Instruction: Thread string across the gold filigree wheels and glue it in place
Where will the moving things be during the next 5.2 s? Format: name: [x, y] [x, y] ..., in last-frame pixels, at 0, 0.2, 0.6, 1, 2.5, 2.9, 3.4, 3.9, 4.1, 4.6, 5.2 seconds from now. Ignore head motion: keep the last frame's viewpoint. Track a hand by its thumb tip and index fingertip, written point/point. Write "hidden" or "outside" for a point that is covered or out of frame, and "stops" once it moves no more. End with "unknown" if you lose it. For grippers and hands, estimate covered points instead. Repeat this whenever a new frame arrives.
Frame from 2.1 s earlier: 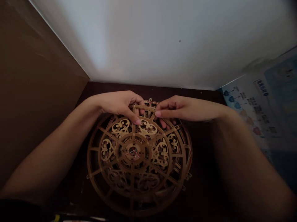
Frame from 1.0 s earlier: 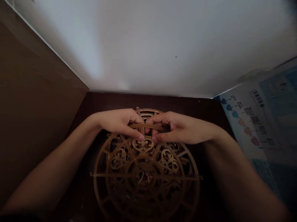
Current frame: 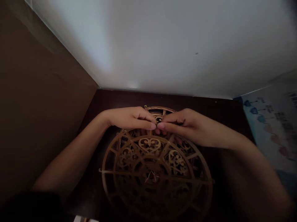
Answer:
plain gold spoked ring frame: [152, 174] [153, 171] [155, 178] [158, 171] [164, 182] [163, 174] [174, 187] [166, 179] [170, 185] [167, 179] [177, 182]
gold filigree wheel with red and white string: [152, 176] [152, 172] [155, 180] [158, 173] [164, 183] [163, 175] [173, 188] [166, 181] [170, 186] [168, 180] [177, 183]
left hand: [160, 132]/[155, 138] [160, 127]/[156, 135] [163, 127]/[153, 134] [163, 118]/[152, 130] [162, 143]/[154, 141] [164, 120]/[155, 131] [171, 146]/[163, 140] [167, 143]/[160, 139] [174, 136]/[160, 140] [172, 124]/[161, 134] [174, 132]/[161, 137]
right hand: [157, 129]/[165, 138] [163, 126]/[169, 138] [169, 132]/[180, 142] [179, 133]/[186, 141] [172, 128]/[178, 138] [175, 124]/[181, 134] [176, 132]/[177, 136] [181, 150]/[173, 137] [177, 150]/[168, 140] [187, 132]/[186, 135] [182, 146]/[177, 134]

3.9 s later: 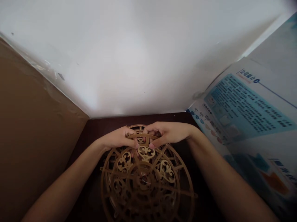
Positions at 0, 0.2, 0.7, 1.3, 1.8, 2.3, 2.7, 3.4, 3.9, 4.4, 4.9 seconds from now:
plain gold spoked ring frame: [144, 179] [148, 182] [146, 178] [151, 178] [149, 169] [143, 183] [144, 181] [150, 184] [150, 177] [151, 178] [148, 182]
gold filigree wheel with red and white string: [144, 180] [148, 183] [146, 179] [151, 178] [149, 170] [143, 183] [144, 181] [149, 185] [150, 178] [150, 180] [148, 183]
left hand: [142, 149]/[138, 149] [144, 143]/[138, 150] [142, 135]/[138, 145] [143, 140]/[139, 147] [138, 146]/[134, 148] [142, 136]/[142, 148] [142, 151]/[141, 152] [143, 153]/[139, 153] [137, 154]/[133, 151] [143, 141]/[142, 145] [144, 137]/[143, 146]
right hand: [149, 151]/[146, 145] [147, 152]/[143, 148] [150, 138]/[154, 141] [148, 148]/[147, 142] [152, 135]/[154, 138] [148, 144]/[148, 148] [146, 143]/[149, 147] [146, 151]/[139, 148] [151, 139]/[155, 144] [144, 140]/[150, 144] [145, 143]/[148, 147]

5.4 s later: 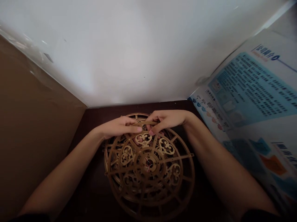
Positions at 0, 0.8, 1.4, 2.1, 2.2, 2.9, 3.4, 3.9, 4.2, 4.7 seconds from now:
plain gold spoked ring frame: [149, 163] [148, 160] [149, 175] [144, 168] [145, 167] [149, 160] [145, 178] [152, 177] [150, 177] [148, 177]
gold filigree wheel with red and white string: [149, 165] [148, 160] [149, 177] [144, 169] [145, 169] [149, 162] [145, 180] [152, 179] [151, 178] [149, 178]
left hand: [144, 131]/[143, 135] [142, 121]/[140, 131] [146, 132]/[140, 141] [143, 141]/[139, 142] [143, 140]/[139, 142] [139, 133]/[135, 136] [144, 133]/[140, 141] [145, 149]/[139, 151] [143, 149]/[138, 150] [140, 149]/[137, 151]
right hand: [149, 137]/[151, 136] [150, 127]/[150, 132] [144, 138]/[144, 142] [152, 142]/[150, 137] [153, 143]/[151, 138] [156, 125]/[157, 130] [145, 139]/[148, 142] [144, 138]/[147, 139] [154, 149]/[147, 140] [146, 149]/[146, 142]

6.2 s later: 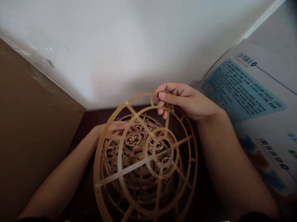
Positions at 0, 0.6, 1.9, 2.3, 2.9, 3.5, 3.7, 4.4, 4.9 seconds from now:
plain gold spoked ring frame: [160, 153] [161, 141] [166, 116] [163, 136] [159, 140] stops
gold filigree wheel with red and white string: [141, 165] [140, 164] [140, 164] [140, 165] [139, 168] [146, 118] [150, 127] [149, 147] [147, 133]
right hand: [157, 96]/[156, 98] [158, 108]/[161, 110] [170, 92]/[173, 98] [164, 109]/[163, 110] [131, 127]/[136, 129] [161, 92]/[161, 96] [163, 97]/[164, 102] [145, 111]/[145, 114] [165, 106]/[161, 107]

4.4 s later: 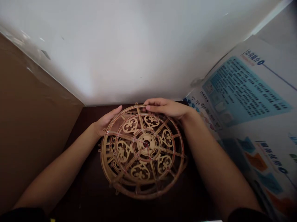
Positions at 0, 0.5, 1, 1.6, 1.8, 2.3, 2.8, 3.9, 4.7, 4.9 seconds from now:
gold filigree wheel with red and white string: [146, 144] [145, 131] [144, 149] [145, 146] [143, 153] [146, 147] [147, 148] [144, 149] [138, 149] [138, 148]
left hand: [123, 107]/[138, 120] [122, 108]/[135, 113] [123, 110]/[138, 122] [125, 114]/[131, 122] [127, 117]/[136, 124] [123, 115]/[136, 121] [133, 126]/[135, 122] [132, 128]/[134, 124] [125, 117]/[134, 121] [124, 114]/[134, 121]
right hand: [144, 108]/[144, 111] [164, 103]/[160, 105] [143, 116]/[144, 117] [157, 112]/[154, 112] [146, 114]/[144, 115] [156, 112]/[155, 113] [155, 112]/[156, 114] [138, 126]/[130, 111] [165, 101]/[154, 102] [167, 97]/[157, 97]

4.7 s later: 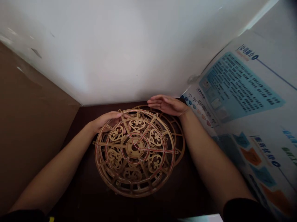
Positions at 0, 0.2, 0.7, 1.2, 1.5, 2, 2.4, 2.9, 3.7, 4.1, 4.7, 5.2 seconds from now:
right hand: [162, 98]/[150, 100] [163, 94]/[154, 95] [154, 93]/[147, 94] [151, 93]/[148, 94] [149, 95]/[148, 96] [149, 97]/[147, 97] [149, 95]/[149, 98] [151, 94]/[156, 99] [146, 112]/[141, 108] [147, 123]/[138, 117] [148, 127]/[138, 119] [144, 126]/[138, 118]

